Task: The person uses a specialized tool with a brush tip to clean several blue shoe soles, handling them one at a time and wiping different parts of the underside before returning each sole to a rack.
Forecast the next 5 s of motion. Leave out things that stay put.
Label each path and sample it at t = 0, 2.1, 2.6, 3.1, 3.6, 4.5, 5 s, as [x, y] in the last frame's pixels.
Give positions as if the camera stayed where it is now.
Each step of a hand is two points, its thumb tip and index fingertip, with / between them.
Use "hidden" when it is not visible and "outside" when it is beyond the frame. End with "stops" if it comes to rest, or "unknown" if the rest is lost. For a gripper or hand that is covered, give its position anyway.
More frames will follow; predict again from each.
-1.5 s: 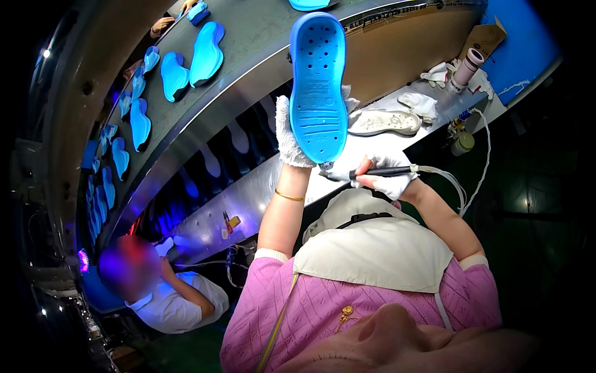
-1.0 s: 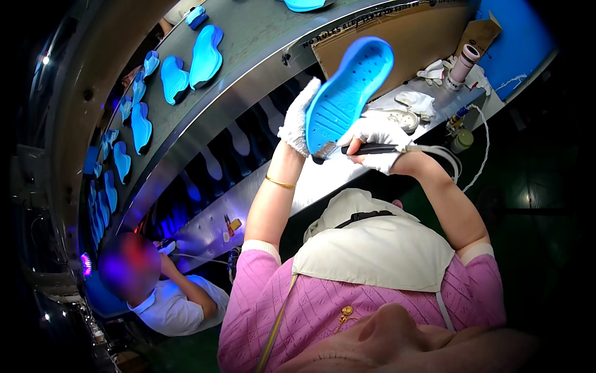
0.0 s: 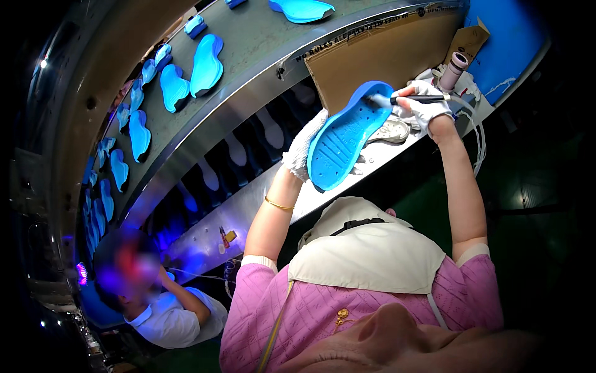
black brush tool with hose: [413, 99] [381, 139] [368, 144] [360, 148] [371, 135] [351, 157] [358, 191]
blue shoe sole: [346, 135] [234, 39] stops
blue shoe sole: [207, 64] [207, 64] [207, 64] [200, 70] [260, 211] [329, 180] [316, 187]
blue shoe sole: [173, 87] [173, 87] [167, 91] [156, 113] stops
left hand: [324, 110]/[359, 126] [290, 76]/[282, 52] [180, 112]/[171, 106] [206, 101]/[202, 95] [182, 142]/[208, 153] [285, 158]/[323, 144] [275, 166]/[315, 154]
right hand: [397, 101]/[399, 99] [368, 141]/[372, 137] [352, 150]/[355, 144] [351, 153]/[353, 143] [367, 138]/[370, 129] [336, 155]/[342, 145] [335, 198]/[338, 192]

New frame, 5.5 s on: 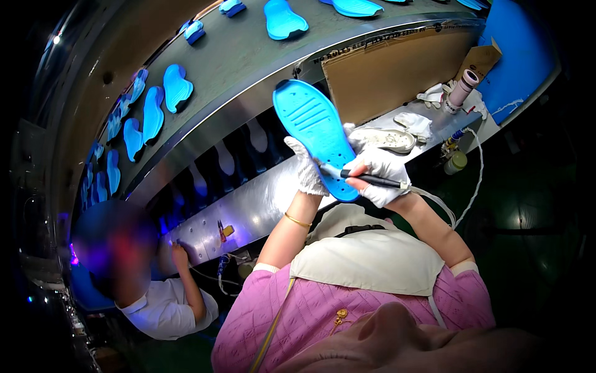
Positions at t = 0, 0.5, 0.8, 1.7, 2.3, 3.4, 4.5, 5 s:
black brush tool with hose: [367, 178] [363, 164] [365, 173] [374, 158] [391, 140] [376, 155] [349, 190] [341, 188]
blue shoe sole: [317, 138] [284, 128] [308, 122] [321, 136] [339, 157] [320, 137] [296, 123] [326, 135]
left hand: [282, 140]/[334, 120] [249, 149]/[313, 104] [277, 138]/[329, 109] [319, 103]/[333, 115] [316, 140]/[347, 134] [278, 146]/[327, 123] [260, 129]/[311, 108] [293, 113]/[322, 121]
right hand: [354, 179]/[357, 174] [355, 173]/[358, 165] [359, 188]/[360, 178] [362, 168]/[365, 164] [372, 141]/[379, 135] [356, 160]/[359, 154] [338, 198]/[339, 193] [329, 195]/[330, 190]

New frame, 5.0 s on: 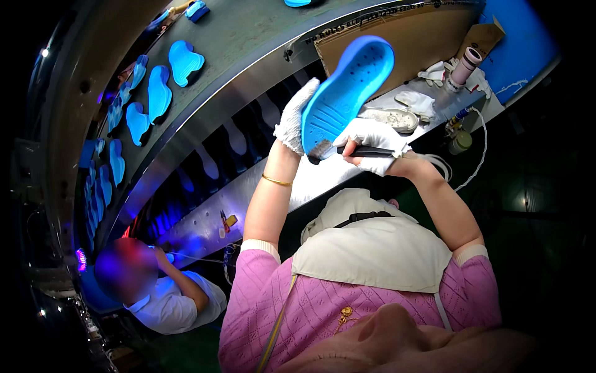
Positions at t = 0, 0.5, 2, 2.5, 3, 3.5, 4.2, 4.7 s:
black brush tool with hose: [361, 151] [378, 138] [370, 126] [393, 109] [375, 126] [372, 127] [360, 141] [347, 140]
blue shoe sole: [345, 97] [354, 123] [314, 122] [220, 41] [214, 28] stops
blue shoe sole: [185, 62] [185, 62] [185, 62] [185, 62] [179, 52] [194, 56] [301, 169] [327, 160]
left hand: [308, 81]/[337, 89] [338, 94]/[351, 108] [296, 114]/[335, 110] [210, 48]/[264, 27] [206, 60]/[193, 45] [176, 95]/[173, 83] [245, 143]/[302, 126] [275, 137]/[315, 124]
right hand: [350, 159]/[351, 153] [368, 155]/[367, 148] [361, 127]/[363, 120] [376, 115]/[380, 109] [361, 130]/[364, 124] [357, 133]/[360, 124] [341, 144]/[347, 132] [328, 143]/[332, 132]

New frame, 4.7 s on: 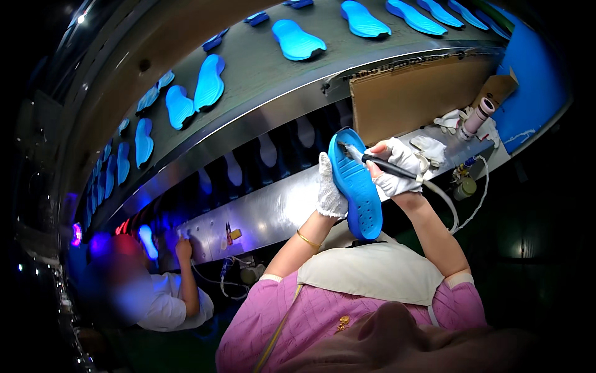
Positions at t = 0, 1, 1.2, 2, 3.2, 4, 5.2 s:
black brush tool with hose: [382, 164] [380, 199] [386, 193] [381, 198] [400, 180] [385, 195] [377, 208]
blue shoe sole: [356, 184] [334, 159] [321, 154] [349, 145] [331, 171] [353, 178] [333, 140]
left hand: [317, 154]/[352, 149] [297, 160]/[353, 144] [283, 159]/[342, 130] [317, 148]/[364, 135] [308, 143]/[346, 146] [318, 159]/[358, 150] [294, 157]/[340, 130]
right hand: [365, 165]/[370, 156] [368, 201]/[371, 195] [369, 202]/[371, 196] [371, 206]/[374, 202] [387, 182]/[393, 174] [369, 197]/[372, 189] [363, 209]/[366, 203]

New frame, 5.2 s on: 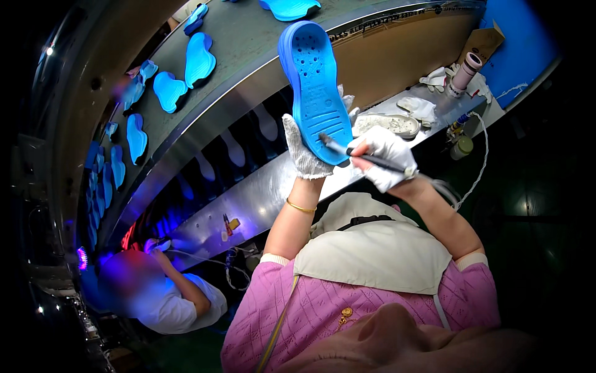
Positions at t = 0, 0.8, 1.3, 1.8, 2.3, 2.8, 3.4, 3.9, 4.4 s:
black brush tool with hose: [371, 159] [370, 176] [360, 159] [391, 145] [374, 156] [374, 121] [377, 124] [401, 84] [403, 121]
blue shoe sole: [316, 93] [318, 91] [351, 115] [354, 138] [330, 112] [332, 125] [317, 132] [321, 110] [232, 25]
left hand: [279, 117]/[323, 87] [275, 98]/[332, 85] [319, 96]/[340, 108] [332, 109]/[349, 123] [299, 113]/[339, 106] [294, 123]/[339, 117] [281, 134]/[327, 127] [275, 101]/[336, 99] [277, 55]/[267, 33]
right hand: [356, 161]/[358, 155] [359, 184]/[359, 179] [352, 175]/[351, 169] [382, 164]/[379, 158] [351, 164]/[353, 160] [360, 126]/[363, 120] [364, 137]/[368, 123] [407, 96]/[410, 81] [404, 129]/[410, 116]

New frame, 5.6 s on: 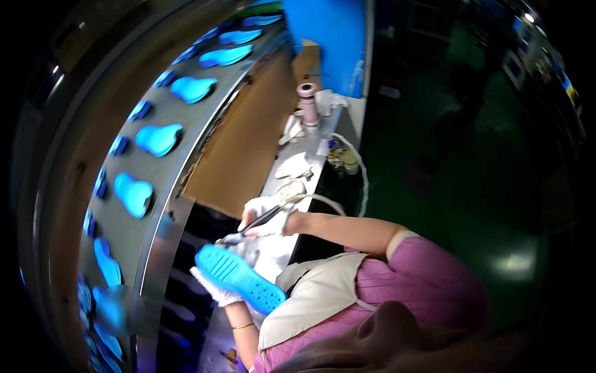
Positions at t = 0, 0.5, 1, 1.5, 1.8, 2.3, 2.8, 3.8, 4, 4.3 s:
black brush tool with hose: [261, 220] [256, 215] [254, 247] [270, 255] [264, 262] [260, 255] [262, 262] [255, 249] [253, 243] [250, 246]
blue shoe sole: [238, 278] [258, 248] [246, 263] [246, 267] [219, 258] [188, 278] [202, 261] [226, 262] [194, 263] [224, 282]
left hand: [191, 266]/[213, 242] [210, 252]/[227, 228] [198, 264]/[218, 236] [221, 276]/[244, 251] [198, 278]/[221, 235] [182, 308]/[193, 245] [187, 286]/[208, 242] [208, 248]/[222, 241] [170, 275]/[190, 250] [200, 281]/[217, 262]
right hand: [244, 238]/[243, 230] [237, 235]/[237, 226] [245, 259]/[241, 254] [265, 266]/[261, 262] [260, 271]/[257, 267] [257, 267]/[254, 262] [262, 275]/[259, 269] [258, 262]/[256, 260] [255, 261]/[252, 254] [245, 256]/[243, 247]

